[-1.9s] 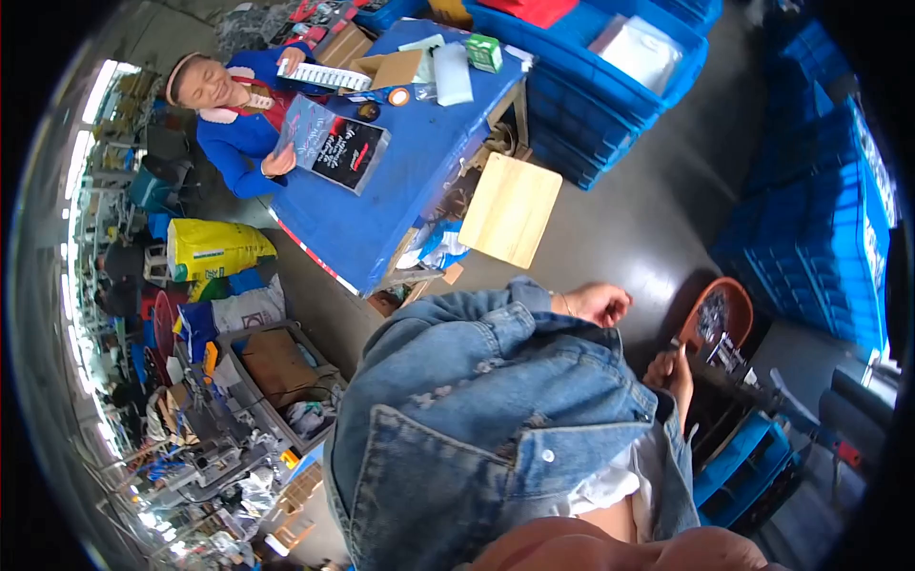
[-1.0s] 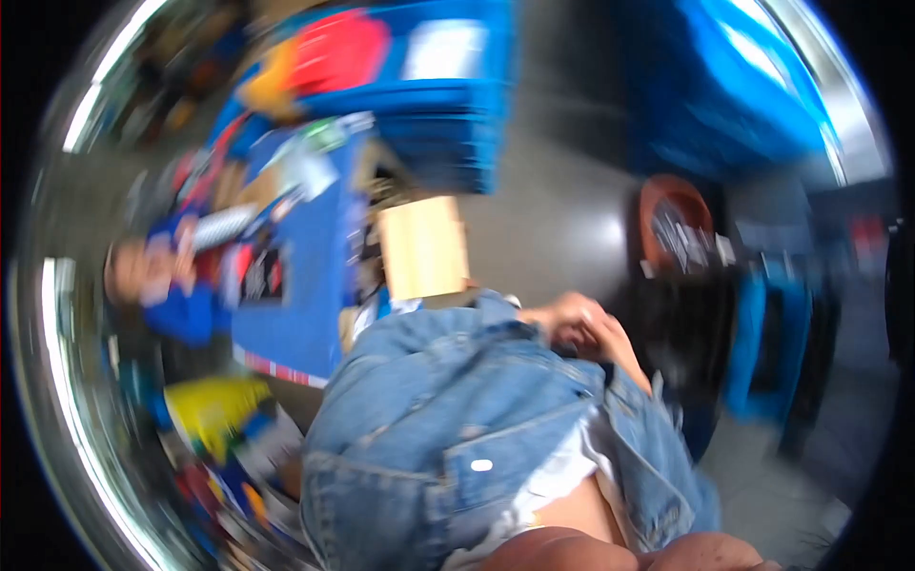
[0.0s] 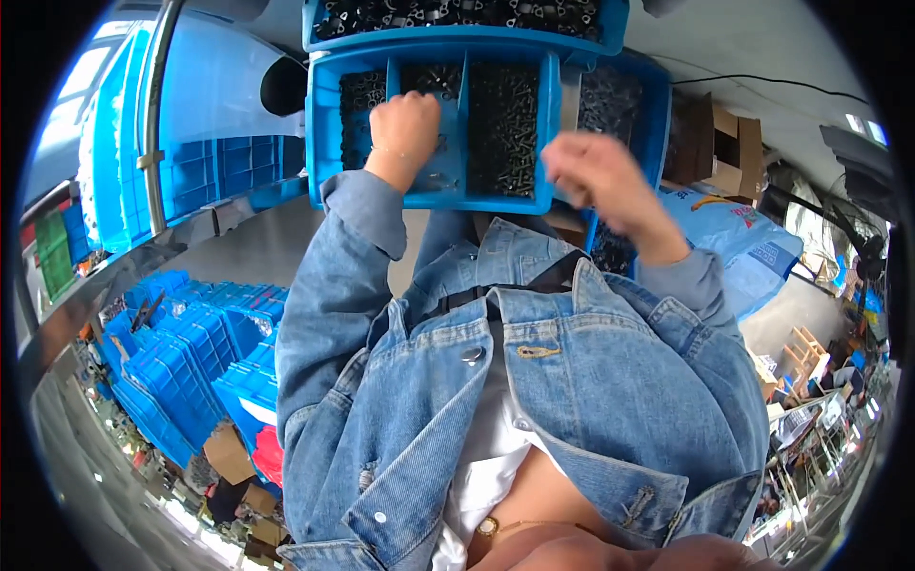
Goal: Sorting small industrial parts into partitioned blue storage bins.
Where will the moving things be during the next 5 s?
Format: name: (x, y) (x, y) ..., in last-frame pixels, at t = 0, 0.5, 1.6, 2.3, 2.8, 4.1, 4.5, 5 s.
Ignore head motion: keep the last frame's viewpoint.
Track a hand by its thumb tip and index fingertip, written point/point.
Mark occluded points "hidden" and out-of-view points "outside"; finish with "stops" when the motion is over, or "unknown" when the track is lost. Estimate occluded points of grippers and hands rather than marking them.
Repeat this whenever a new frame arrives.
handful of black clamps and fasteners: hidden hidden (530, 11) (530, 167) (424, 101) hidden hidden hidden
left hand: (421, 115)/(422, 118) (444, 167)/(442, 172) (427, 149)/(417, 141) (513, 184)/(524, 170) (349, 230)/(340, 218) (381, 104)/(391, 68) (374, 124)/(377, 120) (359, 121)/(363, 127)
right hand: (549, 154)/(553, 176) (545, 61)/(545, 66) (532, 0)/(527, 28) (527, 126)/(510, 132) (414, 63)/(406, 85) (503, 138)/(494, 114) (501, 137)/(497, 128) (524, 140)/(518, 126)

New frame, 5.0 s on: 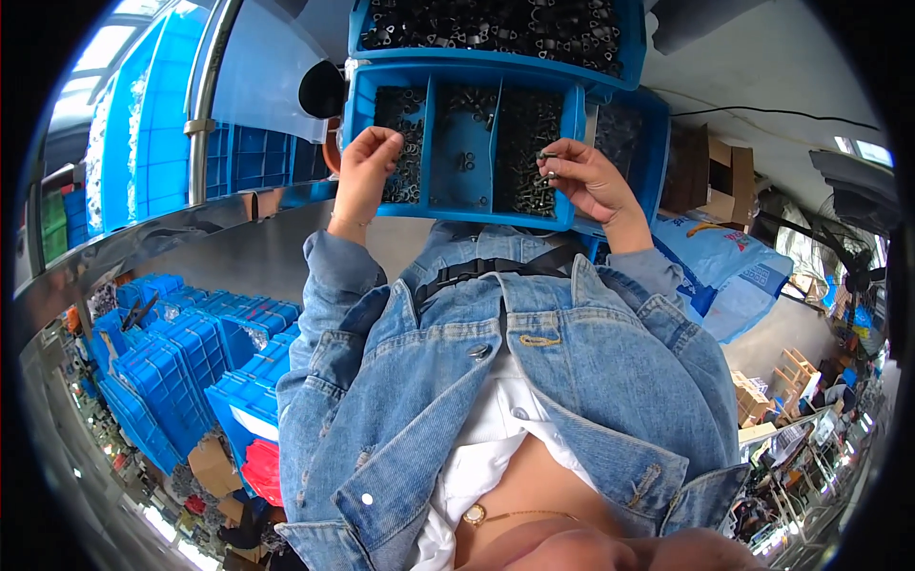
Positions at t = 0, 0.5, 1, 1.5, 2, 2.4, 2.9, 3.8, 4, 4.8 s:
handful of black clamps and fasteners: (548, 164) (554, 164) (563, 105) (570, 52) (465, 256) hidden hidden hidden hidden hidden
left hand: (397, 134)/(399, 140) (396, 145)/(407, 156) (462, 191)/(459, 192) (475, 179)/(468, 175) (449, 318)/(448, 309) (426, 390)/(416, 383) (412, 427)/(407, 424) (411, 401)/(406, 398) (424, 400)/(413, 396) (366, 243)/(341, 204)
right hand: (550, 165)/(544, 152) (563, 137)/(549, 143) (555, 24)/(557, 15) (549, 43)/(555, 52) (440, 238)/(443, 257) (396, 349)/(405, 362) (388, 390)/(390, 401) (392, 363)/(390, 371) (397, 358)/(396, 370) (299, 61)/(304, 66)

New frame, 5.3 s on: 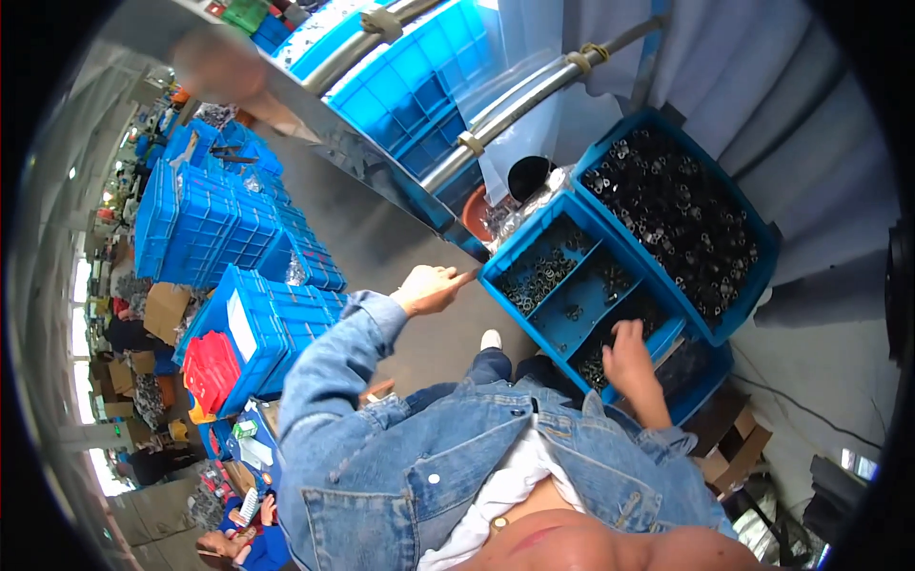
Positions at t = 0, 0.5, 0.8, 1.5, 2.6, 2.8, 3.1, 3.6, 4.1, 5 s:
handful of black clamps and fasteners: hidden hidden hidden hidden hidden hidden (694, 305) (613, 386) (613, 379) hidden
left hand: (451, 287)/(467, 265) (542, 71)/(529, 45) (510, 51)/(496, 51) (433, 269)/(425, 261) (532, 292)/(531, 284) (533, 291)/(533, 284) (526, 264)/(535, 269) (606, 293)/(607, 291) (612, 361)/(615, 340) (576, 332)/(580, 324)
right hand: (604, 348)/(618, 332) (601, 363)/(610, 347) (608, 366)/(612, 355) (620, 367)/(624, 363) (697, 247)/(707, 244) (701, 252)/(709, 251) (705, 307)/(697, 304) (621, 366)/(612, 380) (630, 371)/(616, 362) (586, 305)/(576, 302)

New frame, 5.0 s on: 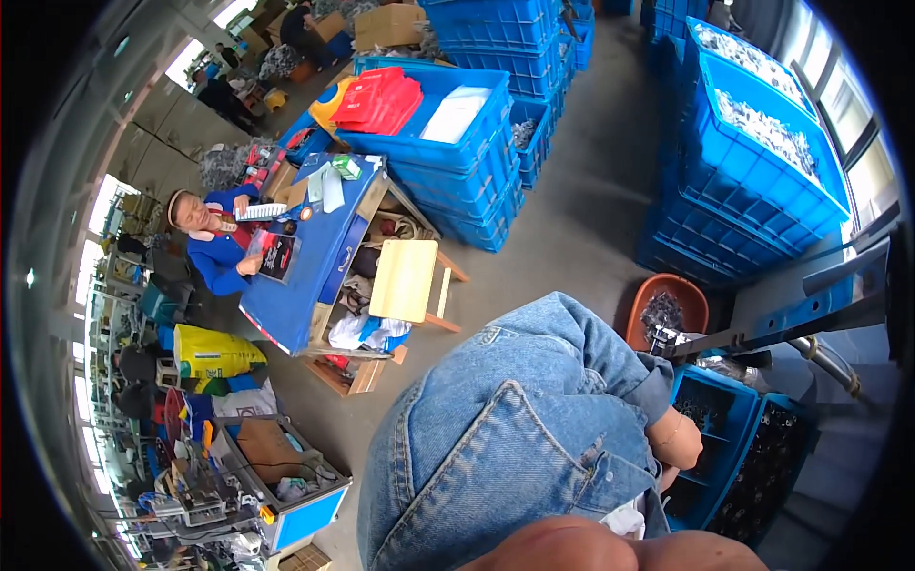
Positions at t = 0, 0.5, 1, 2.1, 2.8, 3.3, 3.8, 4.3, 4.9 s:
left hand: (666, 463)/(670, 461) (666, 461)/(670, 461) (634, 373)/(646, 370) (708, 394)/(715, 404) (694, 388)/(698, 386) (708, 402)/(701, 393) (699, 416)/(695, 426) (684, 442)/(682, 444) (689, 440)/(690, 439)
right hand: (668, 448)/(669, 439) (664, 458)/(660, 451) (721, 464)/(720, 453) (665, 461)/(669, 471) (667, 460)/(668, 463) (667, 495)/(673, 489) (718, 530)/(710, 532) (735, 506)/(733, 509) (662, 524)/(657, 519)

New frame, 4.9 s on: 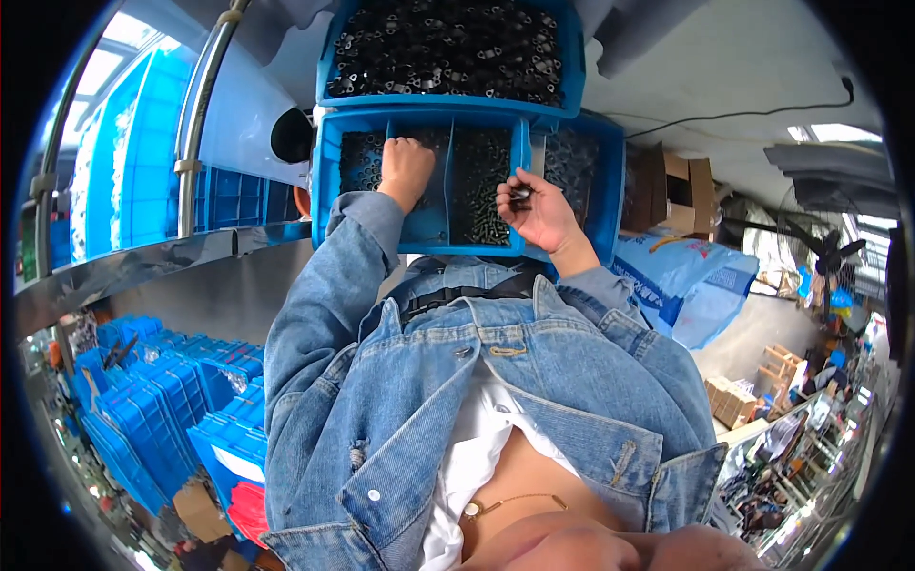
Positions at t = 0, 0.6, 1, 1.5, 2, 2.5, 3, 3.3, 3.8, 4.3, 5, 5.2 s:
handful of black clamps and fasteners: (520, 194) (491, 215) (470, 205) (339, 129) hidden hidden hidden hidden hidden hidden hidden hidden
left hand: (414, 164)/(413, 160) (475, 214)/(489, 201) (373, 257)/(376, 246) (317, 273)/(309, 241) (325, 267)/(321, 224) (362, 199)/(375, 179) (377, 152)/(378, 143) (386, 144)/(388, 137) (339, 180)/(337, 173) (407, 209)/(415, 205) (527, 242)/(531, 234) (528, 241)/(532, 232)
right hand: (519, 168)/(512, 182) (499, 190)/(481, 194) (474, 180)/(452, 185) (330, 102)/(319, 120) (427, 67)/(431, 55) (453, 213)/(457, 206) (438, 182)/(443, 178) (435, 183)/(438, 177) (443, 187)/(447, 183) (491, 251)/(481, 248) (517, 259)/(526, 255) (525, 267)/(532, 262)

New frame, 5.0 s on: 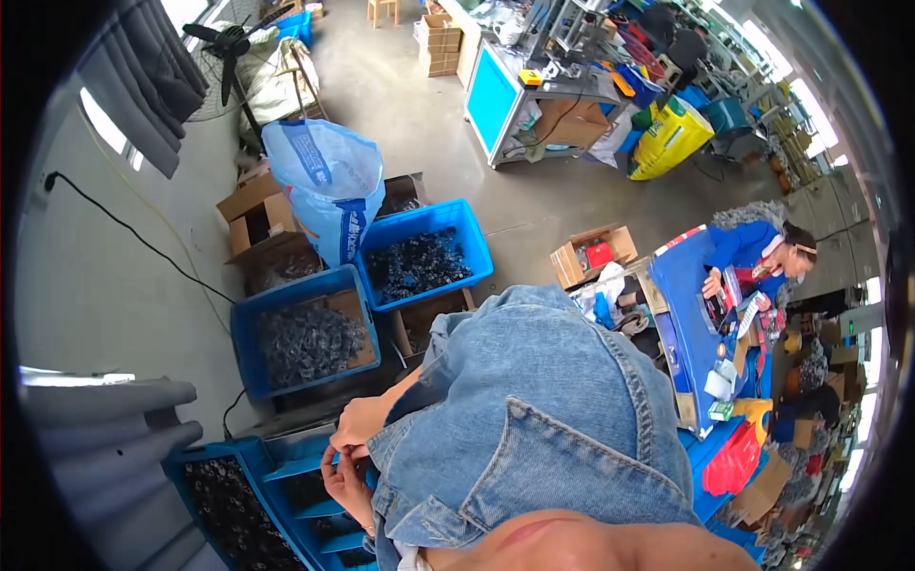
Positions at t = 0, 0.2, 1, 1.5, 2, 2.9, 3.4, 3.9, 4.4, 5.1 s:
left hand: (340, 455)/(335, 446) (338, 457)/(333, 446) (386, 546)/(373, 543) (377, 547)/(375, 549) outside/(381, 568) (345, 524)/(347, 523) (352, 511)/(352, 511) (356, 533)/(354, 534) (326, 510)/(325, 509) (341, 514)/(340, 521)
right hand: (357, 457)/(351, 448) (357, 455)/(351, 446) (322, 481)/(315, 475) (327, 481)/(323, 481) (344, 478)/(342, 475) (320, 487)/(335, 498) (323, 489)/(337, 502) (327, 487)/(328, 490) (332, 485)/(336, 490) (269, 494)/(279, 489)

